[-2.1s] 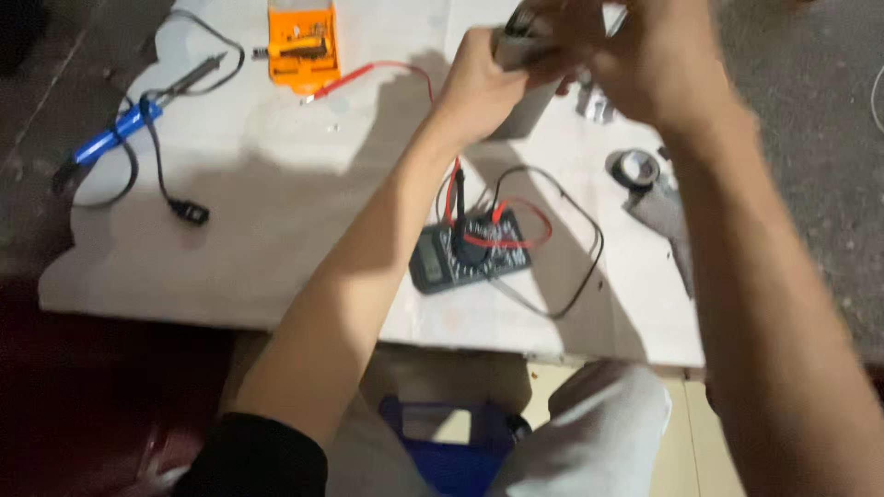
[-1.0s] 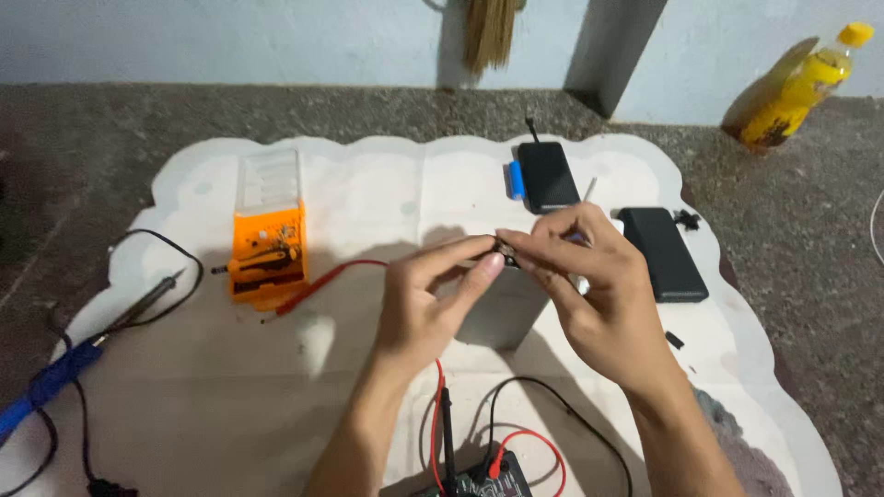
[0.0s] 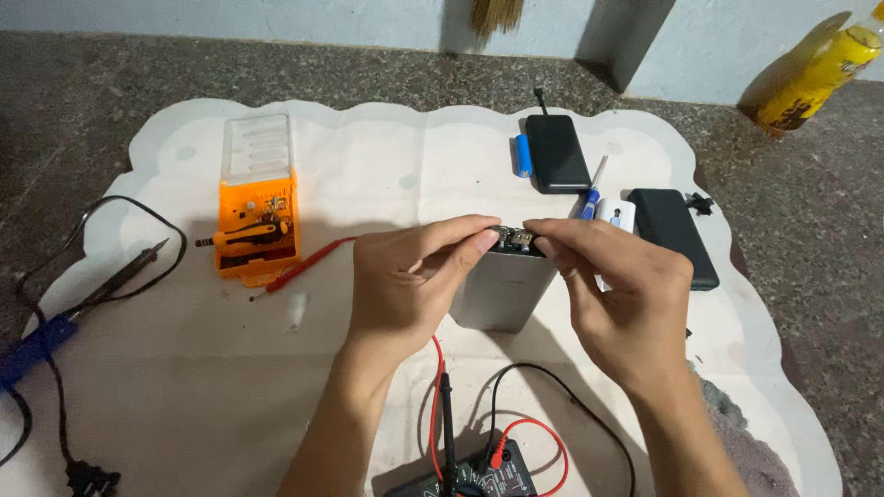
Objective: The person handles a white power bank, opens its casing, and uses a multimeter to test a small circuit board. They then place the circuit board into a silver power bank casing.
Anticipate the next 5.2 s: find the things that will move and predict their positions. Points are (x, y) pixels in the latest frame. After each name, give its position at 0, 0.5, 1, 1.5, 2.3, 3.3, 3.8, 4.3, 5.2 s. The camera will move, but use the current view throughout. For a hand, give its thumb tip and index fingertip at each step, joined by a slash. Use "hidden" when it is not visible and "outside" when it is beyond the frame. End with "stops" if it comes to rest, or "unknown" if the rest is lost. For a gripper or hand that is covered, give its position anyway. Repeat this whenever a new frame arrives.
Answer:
silver power bank casing: (500, 287) (495, 293) (497, 296) (495, 301) (515, 307) stops
small circuit board: (514, 239) (507, 245) (511, 251) (507, 267) (519, 268) (622, 225) (563, 257) (556, 257) (523, 267)
left hand: (487, 240)/(489, 221) (490, 244)/(494, 228) (493, 248)/(494, 230) (487, 276)/(487, 262) (494, 316)/(482, 289) (495, 315)/(485, 288) (503, 325)/(505, 284) (505, 324)/(516, 260) (499, 313)/(497, 269)
right hand: (547, 244)/(537, 224) (528, 256)/(518, 232) (536, 256)/(522, 237) (537, 277)/(519, 256) (557, 266)/(556, 241) (631, 241)/(616, 229) (573, 264)/(565, 237) (572, 258)/(560, 229) (544, 270)/(535, 240)

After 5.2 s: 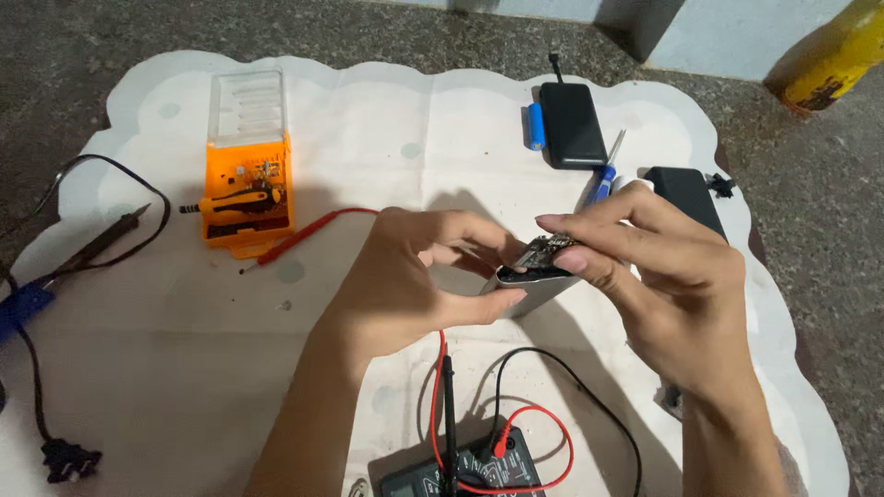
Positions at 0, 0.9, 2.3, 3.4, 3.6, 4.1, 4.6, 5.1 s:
silver power bank casing: (533, 291) (524, 292) (534, 278) (528, 278) (527, 282) (542, 266) (499, 256) (501, 275)
small circuit board: (544, 253) (530, 250) (555, 217) (531, 232) (532, 230) (559, 201) (506, 224) (519, 218)
left hand: (515, 302)/(513, 254) (511, 291)/(510, 234) (518, 266)/(521, 225) (522, 259)/(517, 196) (522, 257)/(514, 210) (540, 242)/(519, 183) (527, 244)/(532, 205) (516, 231)/(521, 187)
right hand: (567, 257)/(559, 223) (559, 257)/(545, 216) (578, 235)/(578, 193) (561, 247)/(544, 205) (558, 250)/(545, 212) (580, 233)/(570, 182) (565, 236)/(548, 187) (553, 235)/(547, 209)

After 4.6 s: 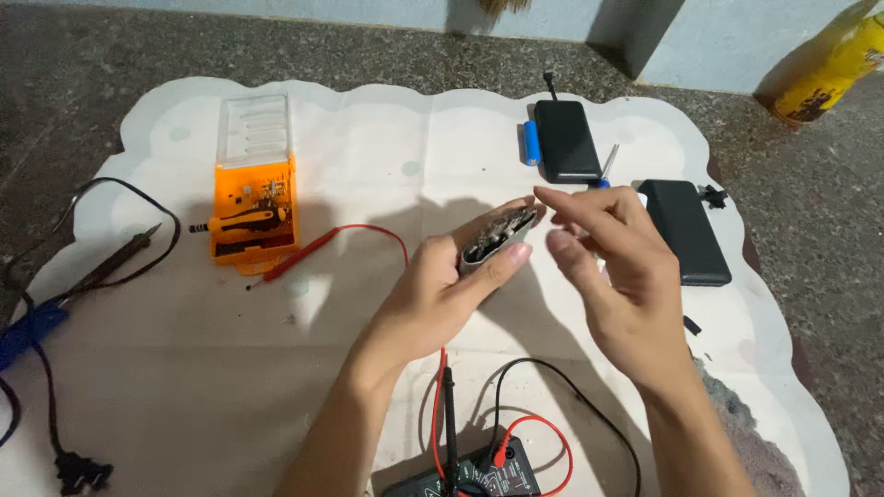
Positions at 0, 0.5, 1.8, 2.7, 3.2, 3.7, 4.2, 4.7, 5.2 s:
silver power bank casing: (495, 262) (495, 279) (495, 272) (492, 275) (501, 280) (502, 280) (498, 276) stops
small circuit board: (500, 232) (511, 225) (505, 225) (499, 230) (527, 235) (531, 240) (528, 235) (523, 225) (518, 219)
left hand: (520, 250)/(526, 213) (507, 237)/(512, 196) (490, 234)/(479, 210) (500, 236)/(475, 218) (504, 242)/(514, 214) (501, 252)/(521, 223) (486, 248)/(520, 216) (486, 234)/(506, 195) (495, 228)/(496, 210)
right hand: (556, 242)/(539, 196) (544, 241)/(537, 217) (547, 233)/(546, 218) (542, 242)/(531, 218) (523, 275)/(520, 224) (522, 274)/(519, 232) (525, 269)/(522, 225) (523, 261)/(521, 217) (545, 239)/(541, 213)

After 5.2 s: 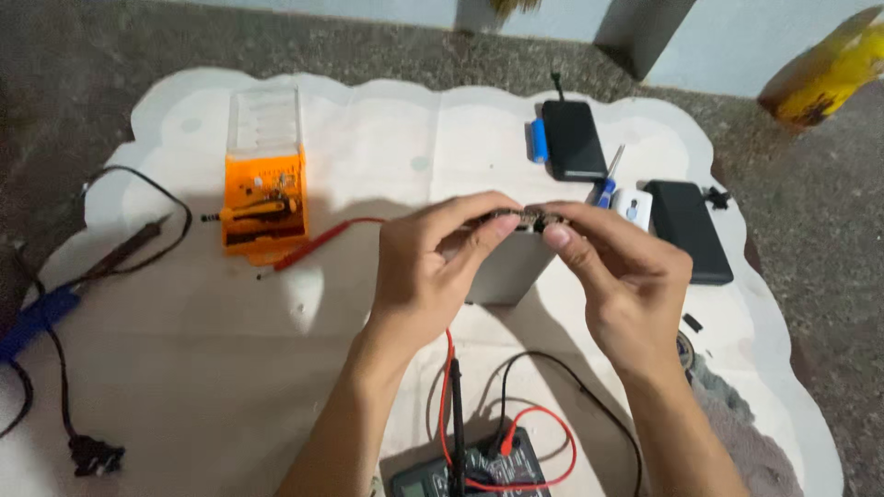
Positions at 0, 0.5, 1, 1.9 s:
small circuit board: (528, 220) (526, 232) (520, 229) (528, 247)
left hand: (507, 227)/(507, 211) (514, 235)/(509, 215) (485, 213)/(512, 210) (497, 214)/(531, 210)
right hand: (553, 239)/(550, 215) (552, 241)/(554, 219) (567, 235)/(546, 222) (568, 238)/(515, 231)

